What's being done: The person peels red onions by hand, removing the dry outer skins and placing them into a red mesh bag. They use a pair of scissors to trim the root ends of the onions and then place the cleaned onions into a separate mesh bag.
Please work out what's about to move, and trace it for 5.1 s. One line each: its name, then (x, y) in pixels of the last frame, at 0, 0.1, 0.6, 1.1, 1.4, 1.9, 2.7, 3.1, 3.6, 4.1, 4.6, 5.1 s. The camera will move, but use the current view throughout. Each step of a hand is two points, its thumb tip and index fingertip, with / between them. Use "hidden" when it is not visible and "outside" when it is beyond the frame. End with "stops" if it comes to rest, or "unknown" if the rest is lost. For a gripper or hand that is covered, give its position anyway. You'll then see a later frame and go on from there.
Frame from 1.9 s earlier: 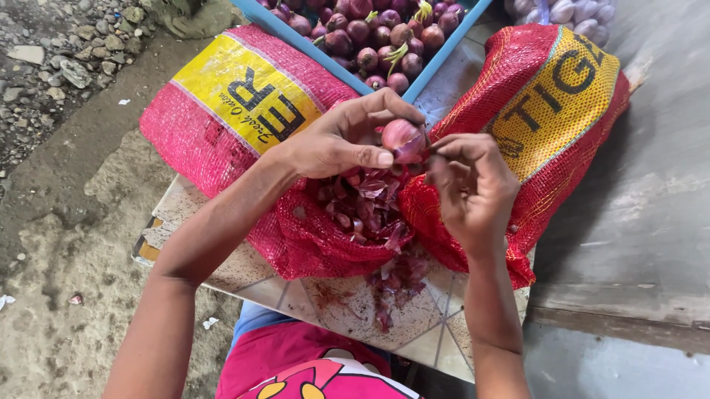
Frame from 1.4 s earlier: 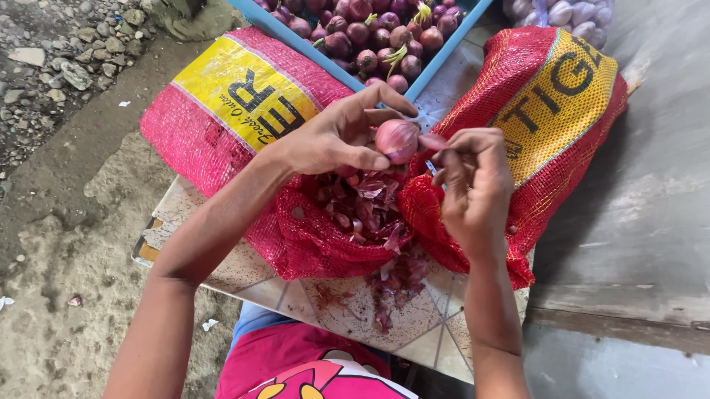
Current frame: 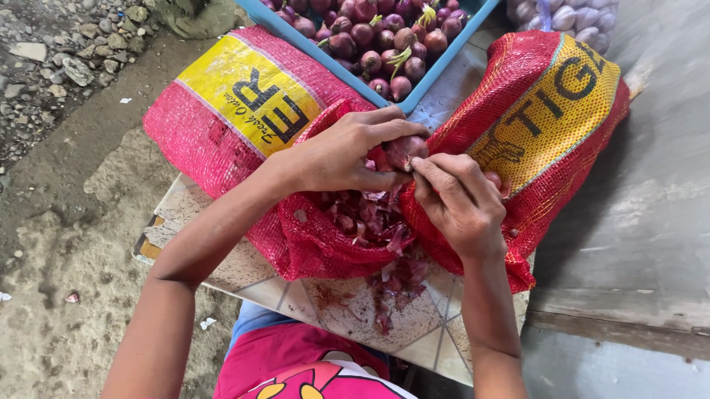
red onion with loose skin: (406, 152) (405, 152) (404, 160) (402, 158) (400, 160) (398, 166) (401, 167) (399, 152) (401, 161) (399, 164) (405, 155) (401, 164)
left hand: (405, 178)/(427, 132) (406, 179)/(427, 133) (408, 189)/(424, 142) (409, 189)/(417, 141) (403, 187)/(414, 143) (394, 187)/(428, 155) (386, 177)/(423, 139) (385, 172)/(412, 126) (398, 186)/(423, 142) (388, 194)/(417, 139) (405, 186)/(413, 138) (396, 189)/(411, 150)
right hand: (411, 163)/(414, 160) (408, 164)/(412, 160) (412, 173)/(421, 169) (413, 168)/(414, 169) (419, 167)/(419, 169) (426, 181)/(425, 180) (419, 188)/(420, 187) (417, 184)/(420, 175) (417, 167)/(418, 162) (402, 189)/(406, 160) (414, 170)/(423, 164) (430, 173)/(430, 176)

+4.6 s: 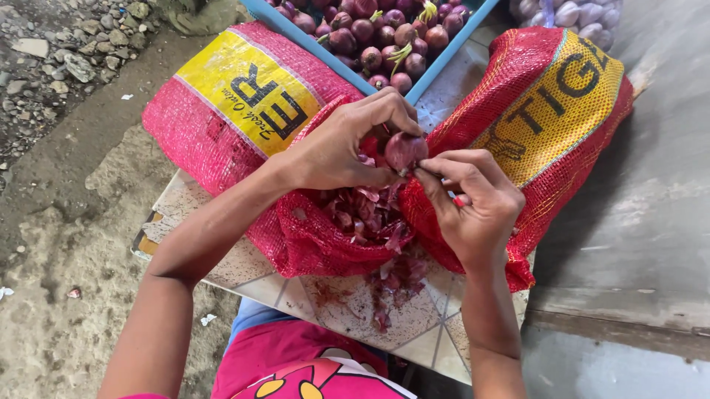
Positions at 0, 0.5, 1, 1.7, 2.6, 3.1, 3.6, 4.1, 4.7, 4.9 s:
red onion with loose skin: (406, 152) (402, 161) (389, 152) (400, 157) (389, 134) (400, 161) (394, 152) (402, 160) (403, 158) (399, 165)
left hand: (406, 183)/(414, 135) (397, 186)/(412, 147) (374, 177)/(402, 128) (395, 184)/(415, 136) (377, 159)/(400, 106) (394, 197)/(412, 144) (382, 183)/(402, 129) (386, 183)/(405, 132) (393, 188)/(417, 137) (393, 195)/(414, 145)
right hand: (415, 167)/(424, 162) (432, 170)/(432, 174) (469, 169)/(469, 170) (408, 180)/(423, 147) (398, 186)/(408, 155) (410, 176)/(425, 165) (413, 173)/(419, 152) (411, 177)/(427, 155) (423, 180)/(439, 149) (419, 171)/(430, 156)

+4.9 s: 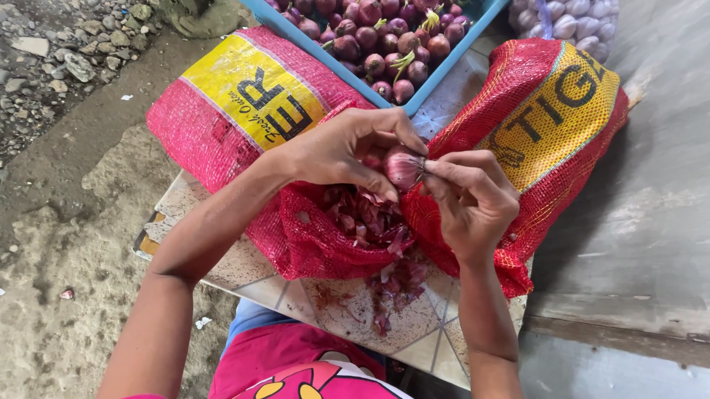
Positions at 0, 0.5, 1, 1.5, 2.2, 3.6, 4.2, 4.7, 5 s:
red onion with loose skin: (404, 168) (407, 166) (408, 167) (407, 163) (412, 177) (460, 16) hidden hidden hidden
pale red onion with roots: hidden hidden hidden hidden hidden hidden hidden (483, 140) (439, 151)
left hand: (397, 198)/(419, 149) (399, 200)/(417, 150) (413, 197)/(419, 165) (407, 204)/(415, 154) (395, 197)/(427, 157) (406, 124)/(407, 100) (416, 138)/(415, 112) (432, 181)/(439, 152) (440, 176)/(446, 123)
right hand: (422, 174)/(434, 160) (443, 159)/(437, 159) (427, 174)/(433, 162) (418, 188)/(431, 159) (460, 170)/(453, 171) (477, 17)/outside (462, 201)/(467, 188) (462, 149)/(484, 119) (421, 171)/(455, 127)

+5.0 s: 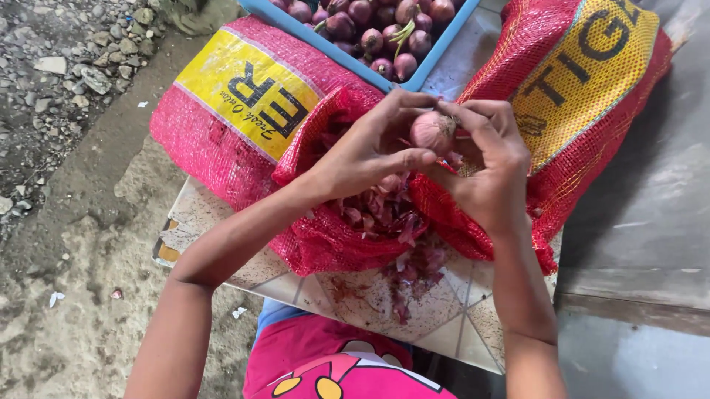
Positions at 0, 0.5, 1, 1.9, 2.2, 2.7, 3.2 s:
pale red onion with roots: (432, 132) (410, 152) (381, 102) (411, 154) (408, 170) (402, 171) (405, 192)
red-handled scissors: (464, 188) (464, 186) (463, 184) (443, 189) (438, 197) (447, 200) (435, 207)
left hand: (434, 160)/(438, 99) (399, 159)/(429, 129) (374, 105)/(386, 78) (411, 191)/(428, 132) (400, 196)/(421, 147) (398, 201)/(418, 152) (396, 215)/(417, 183)
right hand: (415, 155)/(447, 102) (436, 157)/(441, 146) (473, 211)/(480, 201) (433, 218)/(453, 192) (415, 223)/(454, 203) (442, 212)/(463, 224) (409, 226)/(456, 209)

